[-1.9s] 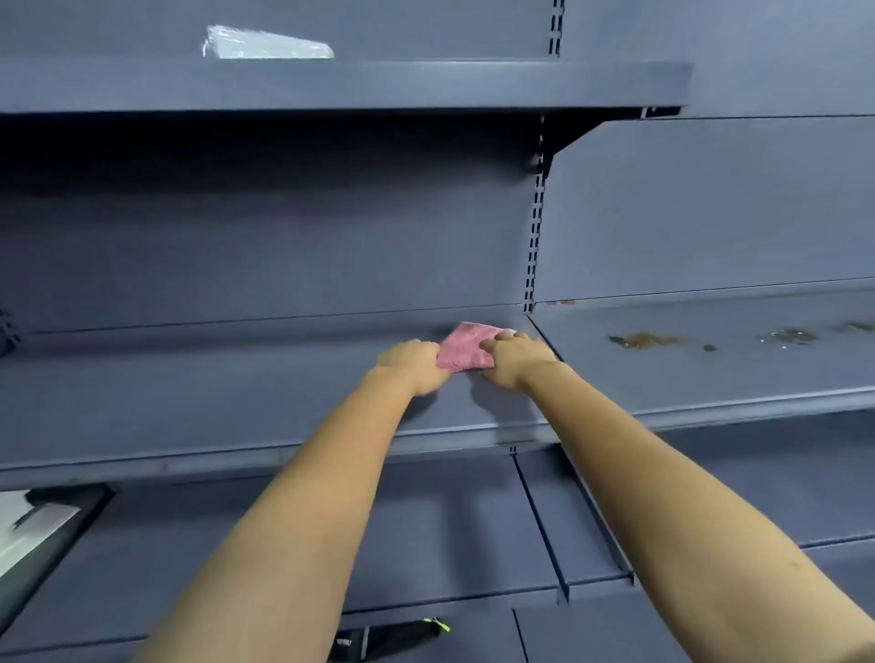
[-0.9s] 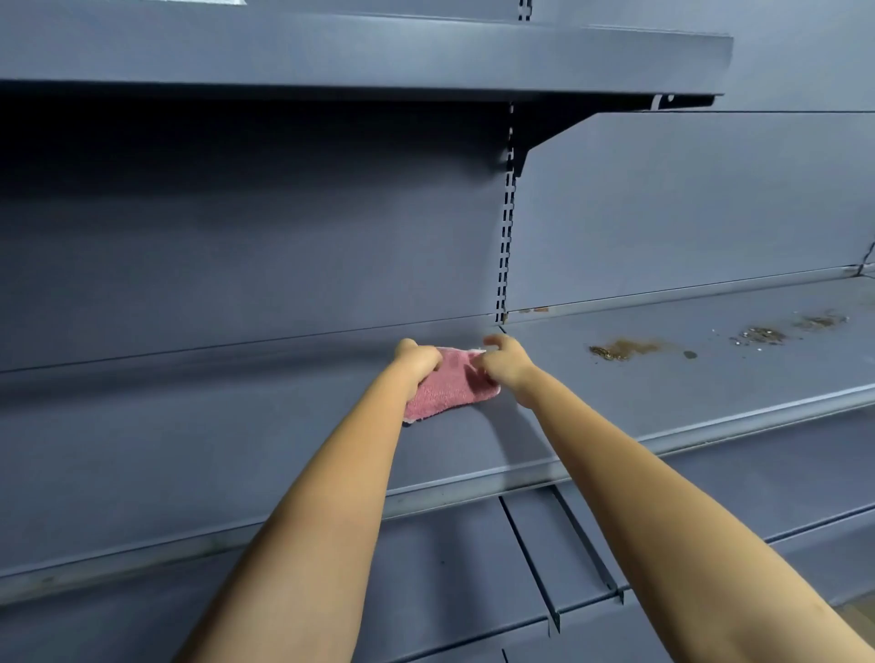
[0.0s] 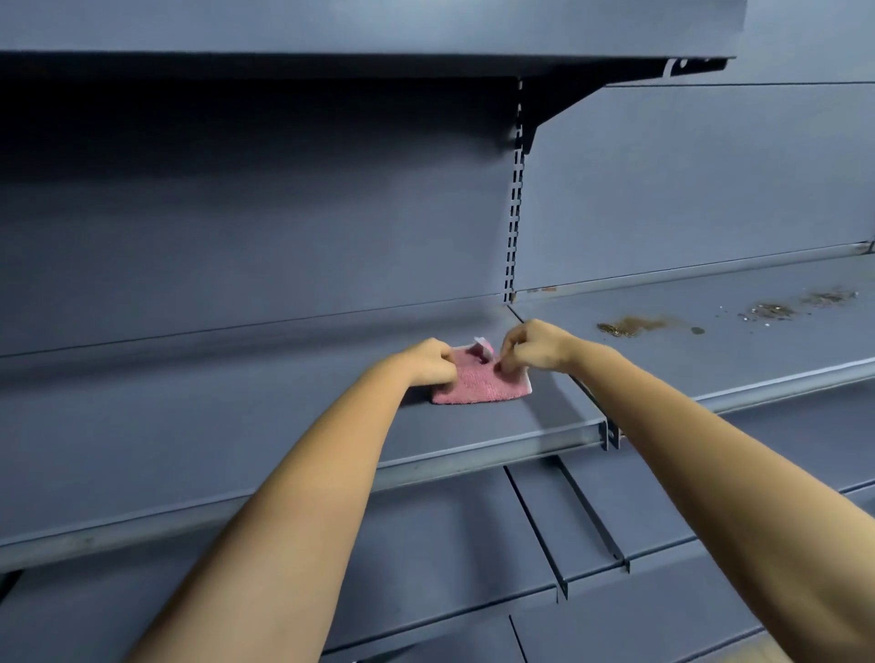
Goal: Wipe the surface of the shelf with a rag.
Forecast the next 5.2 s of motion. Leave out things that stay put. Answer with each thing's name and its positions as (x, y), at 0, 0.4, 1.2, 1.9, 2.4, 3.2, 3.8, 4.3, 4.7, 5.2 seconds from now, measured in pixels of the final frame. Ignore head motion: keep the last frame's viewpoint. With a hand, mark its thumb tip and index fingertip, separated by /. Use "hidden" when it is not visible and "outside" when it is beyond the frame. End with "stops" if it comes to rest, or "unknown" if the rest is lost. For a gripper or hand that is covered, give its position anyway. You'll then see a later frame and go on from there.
pink rag: (480, 377) (483, 370) (532, 349) (549, 345) (556, 345) (545, 328) (520, 318) (587, 296) (593, 311) (624, 309)
left hand: (445, 388)/(457, 378) (460, 367)/(461, 343) (438, 370)/(443, 353) (490, 348)/(488, 341) (498, 339)/(491, 335) stops
right hand: (501, 376)/(498, 368) (496, 378)/(505, 358) (534, 361)/(524, 361) (557, 359)/(532, 347) (575, 358)/(549, 364) (556, 349)/(546, 357) (530, 338)/(511, 343) (606, 296)/(588, 305) (599, 329)/(577, 333) (585, 324)/(586, 309)

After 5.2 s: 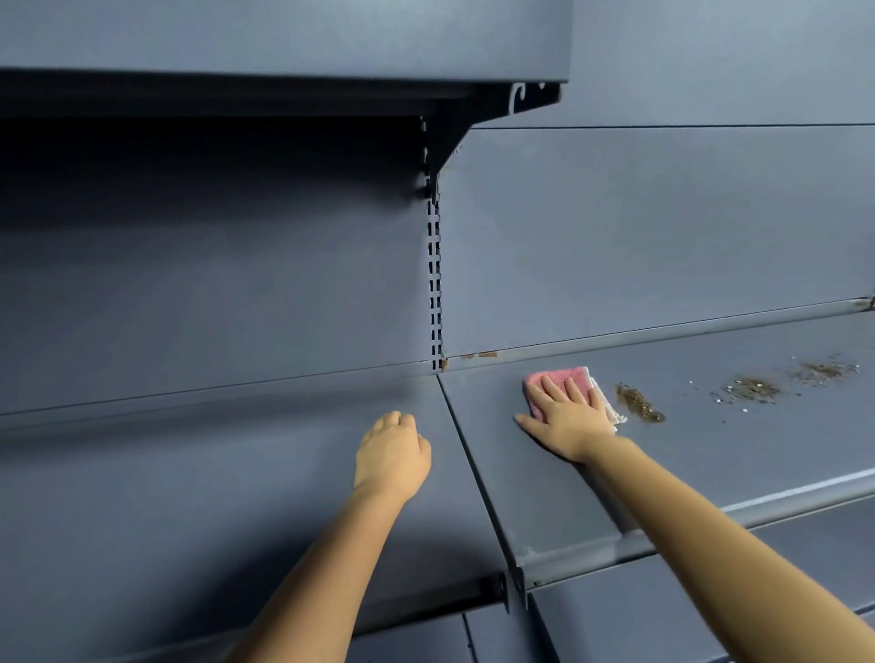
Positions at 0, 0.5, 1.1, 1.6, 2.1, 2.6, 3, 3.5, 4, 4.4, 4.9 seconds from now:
pink rag: (567, 390) (561, 410) (495, 424) (600, 392) (639, 390) (582, 413) (596, 415) (708, 418) (634, 431) (748, 393) (678, 391)
left hand: (410, 425)/(405, 425) (412, 429)/(408, 424) (428, 429)/(421, 420) (494, 430)/(480, 402) (494, 431)/(480, 403) (494, 430)/(479, 402) (494, 430)/(479, 402) (493, 428)/(479, 403) (503, 426)/(481, 413) (562, 419)/(534, 403) (561, 416)/(535, 406)
right hand: (518, 408)/(526, 385) (535, 401)/(544, 412) (492, 443)/(462, 435) (582, 404)/(553, 388) (629, 402)/(593, 388) (577, 433)/(540, 421) (611, 431)/(560, 417) (681, 428)/(652, 411) (615, 454)/(584, 421) (730, 409)/(697, 397) (658, 410)/(634, 396)

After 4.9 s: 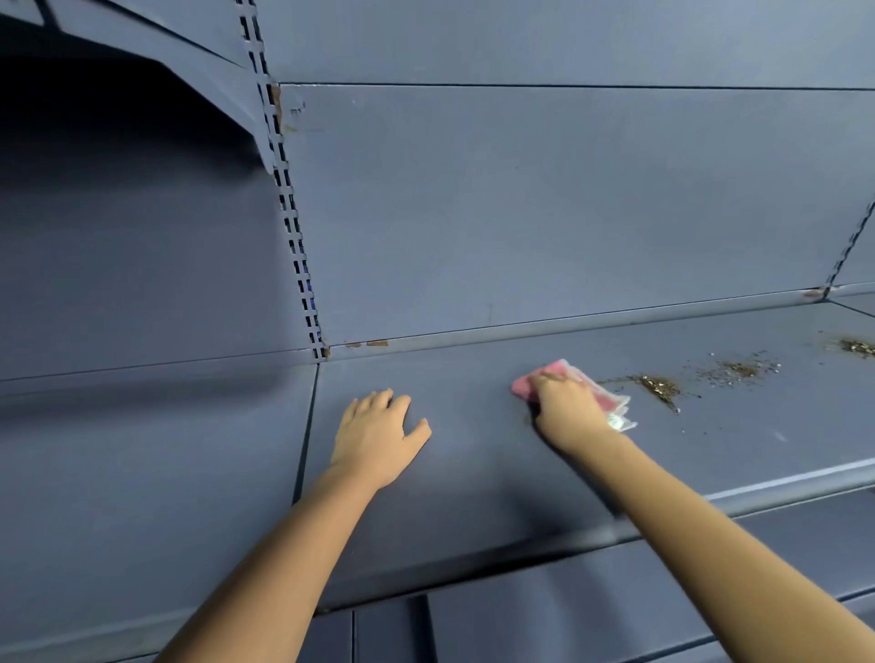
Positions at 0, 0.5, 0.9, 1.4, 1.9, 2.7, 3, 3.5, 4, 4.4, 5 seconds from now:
pink rag: (566, 388) (492, 399) (607, 361) (477, 351) (486, 368) (591, 402) (676, 393) (629, 398) (702, 356) (578, 368) (636, 359)
left hand: (422, 413)/(407, 399) (422, 415)/(408, 394) (422, 413)/(409, 394) (423, 412)/(409, 390) (426, 413)/(408, 396) (501, 397)/(482, 388) (529, 407)/(504, 398) (533, 407)/(507, 396) (532, 408)/(508, 387) (545, 410)/(508, 390) (531, 408)/(507, 385)
right hand: (540, 408)/(523, 391) (486, 420)/(454, 429) (583, 371)/(567, 367) (474, 373)/(454, 372) (499, 387)/(469, 395) (585, 420)/(552, 431) (646, 406)/(623, 392) (631, 414)/(594, 415) (686, 370)/(672, 379) (566, 388)/(537, 368) (632, 355)/(619, 358)

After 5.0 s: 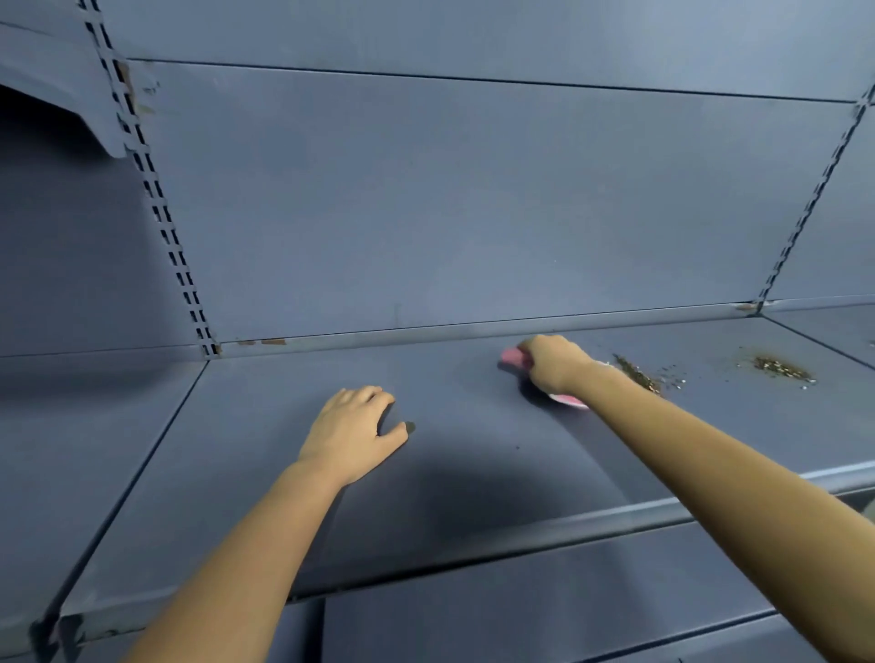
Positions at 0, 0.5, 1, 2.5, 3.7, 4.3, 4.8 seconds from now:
pink rag: (533, 369) (598, 389) (541, 423) (662, 356) (611, 387) (688, 355) (603, 335)
left hand: (407, 418)/(395, 392) (407, 417)/(396, 392) (406, 418)/(398, 393) (514, 404)/(478, 393) (512, 403)/(484, 384) (603, 392)/(553, 378) (602, 391)/(541, 371)
right hand: (527, 365)/(519, 367) (573, 405)/(549, 386) (519, 451)/(492, 402) (653, 372)/(634, 375) (596, 409)/(566, 397) (693, 378)/(674, 377) (590, 350)/(562, 342)

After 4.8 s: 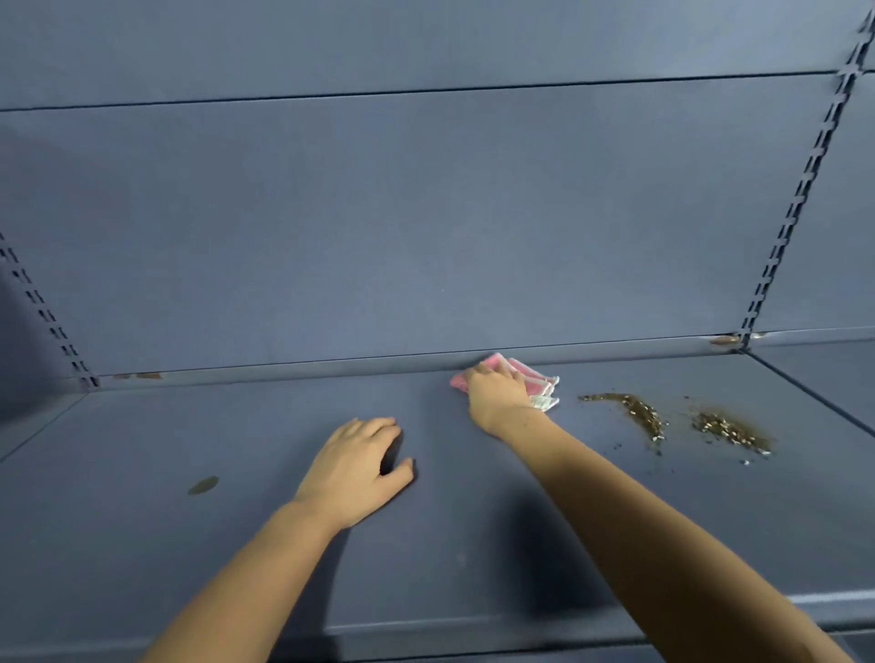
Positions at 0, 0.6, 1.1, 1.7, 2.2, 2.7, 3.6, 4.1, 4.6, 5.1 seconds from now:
pink rag: (503, 377) (535, 434) (586, 431) (535, 421) (407, 383) (557, 411) (579, 458) (756, 445) (617, 451) (723, 421)
left hand: (412, 461)/(404, 421) (413, 453)/(402, 417) (418, 454)/(405, 422) (368, 447)/(357, 437) (304, 440)/(293, 436) (305, 445)/(290, 452) (473, 442)/(455, 439) (469, 444)/(459, 436) stops
right hand: (480, 395)/(458, 383) (518, 466)/(491, 422) (610, 462)/(560, 464) (555, 436)/(536, 433) (407, 401)/(370, 414) (558, 409)/(556, 429) (582, 467)/(542, 465) (760, 481)/(708, 471) (646, 494)/(593, 459) (724, 440)/(679, 429)

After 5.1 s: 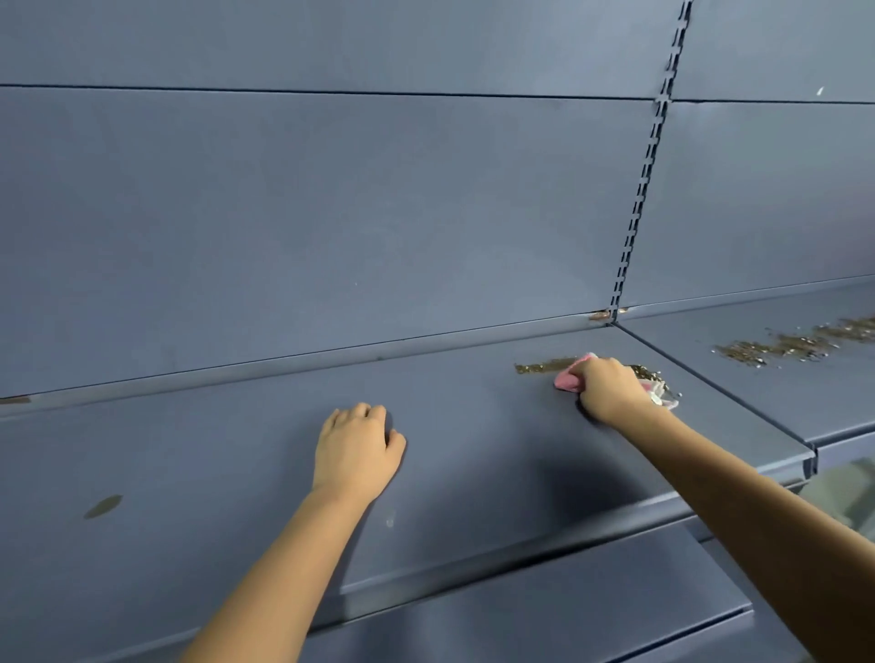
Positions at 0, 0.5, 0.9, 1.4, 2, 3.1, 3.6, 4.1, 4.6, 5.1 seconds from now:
pink rag: (596, 377) (514, 373) (547, 360) (569, 361) (584, 371) (596, 424) (582, 403) (712, 360) (617, 326) (639, 346)
left hand: (389, 421)/(381, 417) (386, 419)/(381, 406) (388, 420)/(381, 412) (390, 419)/(382, 406) (475, 385)/(463, 378) (473, 388)/(461, 387) (474, 386)/(462, 386) (474, 385)/(465, 380) stops
right hand: (597, 391)/(566, 389) (495, 385)/(472, 378) (544, 379)/(521, 377) (557, 375)/(538, 361) (579, 387)/(551, 372) (591, 445)/(534, 436) (568, 420)/(531, 402) (690, 370)/(664, 371) (607, 339)/(598, 347) (632, 359)/(604, 353)

